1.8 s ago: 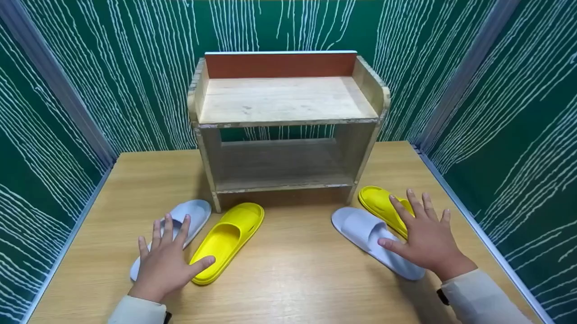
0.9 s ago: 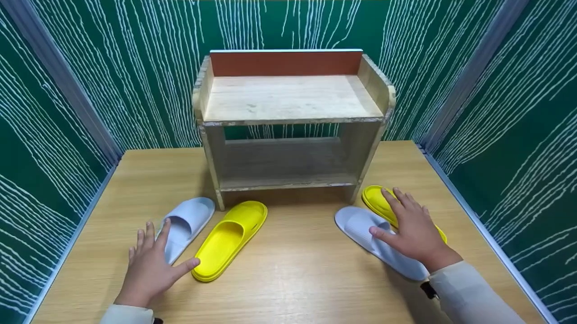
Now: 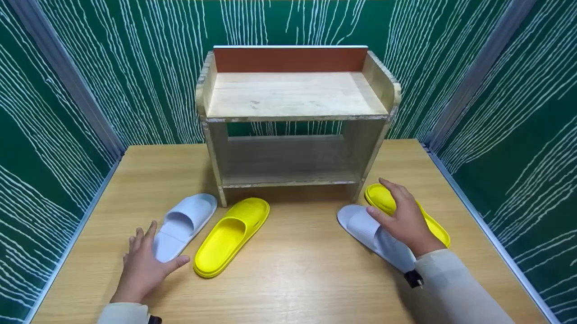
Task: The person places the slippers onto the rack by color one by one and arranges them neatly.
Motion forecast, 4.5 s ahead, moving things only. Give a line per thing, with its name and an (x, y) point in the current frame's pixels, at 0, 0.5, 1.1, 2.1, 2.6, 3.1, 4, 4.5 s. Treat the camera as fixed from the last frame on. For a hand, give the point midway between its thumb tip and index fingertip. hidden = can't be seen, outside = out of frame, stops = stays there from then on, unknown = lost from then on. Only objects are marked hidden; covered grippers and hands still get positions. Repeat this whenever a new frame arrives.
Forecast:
left hand: (183, 236) (180, 239) (178, 239) (174, 243) (174, 245) (171, 244) (166, 240) (160, 237)
right hand: (384, 191) (380, 183) (381, 172) (379, 168) stops

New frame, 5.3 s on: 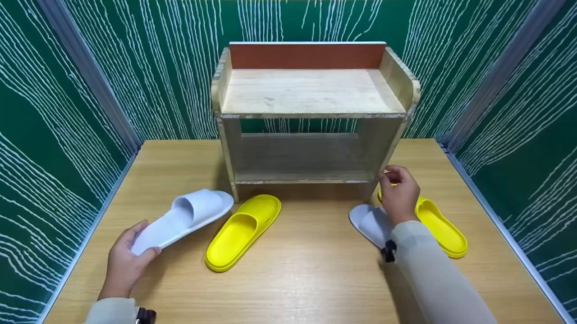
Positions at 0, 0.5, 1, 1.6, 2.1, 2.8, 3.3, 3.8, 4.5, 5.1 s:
white slipper: (183, 220) (198, 216) (215, 210) (228, 198) (236, 179) (242, 152) (248, 129) (251, 117) (255, 101) (254, 97)
left hand: (164, 232) (177, 228) (192, 221) (202, 208) (207, 193) (215, 169) (225, 148) (234, 136) (248, 119) (252, 112)

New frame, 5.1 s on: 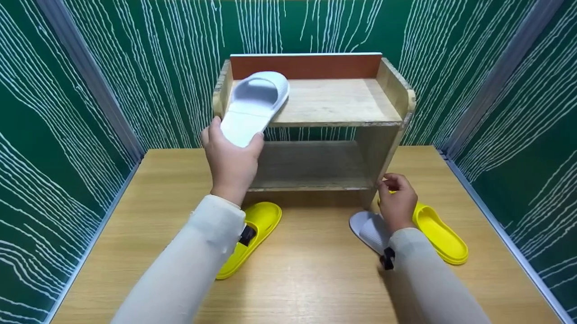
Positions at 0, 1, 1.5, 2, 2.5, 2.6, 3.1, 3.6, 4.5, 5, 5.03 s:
left hand: (252, 122) (253, 118) (253, 116) (254, 115) (238, 131) (236, 136) (232, 155) (232, 164) (236, 172) (242, 175) (241, 175)
right hand: (394, 176) (393, 176) (394, 176) (394, 176) (394, 176) (394, 176) (394, 176) (392, 178) (394, 189) (410, 202) (411, 203)

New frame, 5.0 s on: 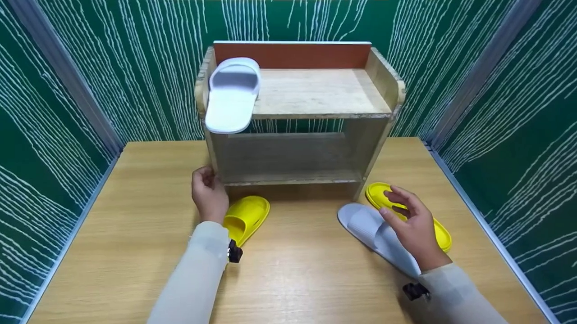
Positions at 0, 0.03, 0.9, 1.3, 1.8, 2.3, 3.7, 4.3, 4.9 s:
right hand: (398, 194) (399, 195) (414, 217) (417, 228) (416, 240) (415, 246) (414, 253) (416, 247) (413, 242)

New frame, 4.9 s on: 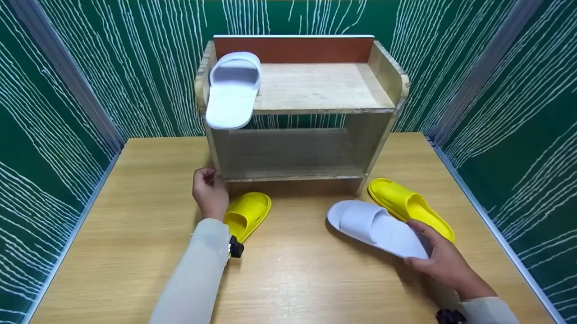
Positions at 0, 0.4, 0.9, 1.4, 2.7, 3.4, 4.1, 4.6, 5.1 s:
white slipper: (378, 229) (375, 220) (369, 207) (367, 186) (350, 123) (328, 110) (310, 103) (302, 98) (299, 97)
right hand: (416, 239) (415, 228) (410, 214) (412, 194) (397, 137) (371, 127) (347, 118) (333, 113) (325, 112)

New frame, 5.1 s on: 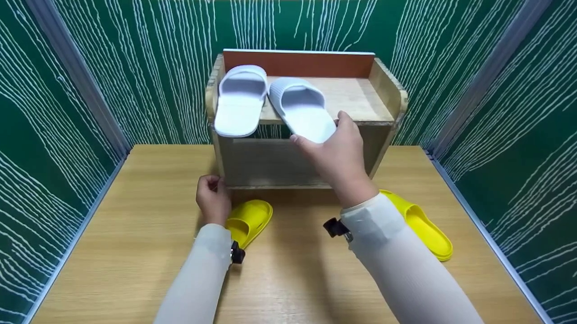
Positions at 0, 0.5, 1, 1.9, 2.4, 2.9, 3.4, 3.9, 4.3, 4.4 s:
white slipper: (303, 109) (300, 109) (297, 111) (292, 104) stops
right hand: (328, 124) (323, 126) (318, 131) (306, 122) (304, 119) (329, 107) (382, 115) (407, 138) (406, 163) (404, 167)

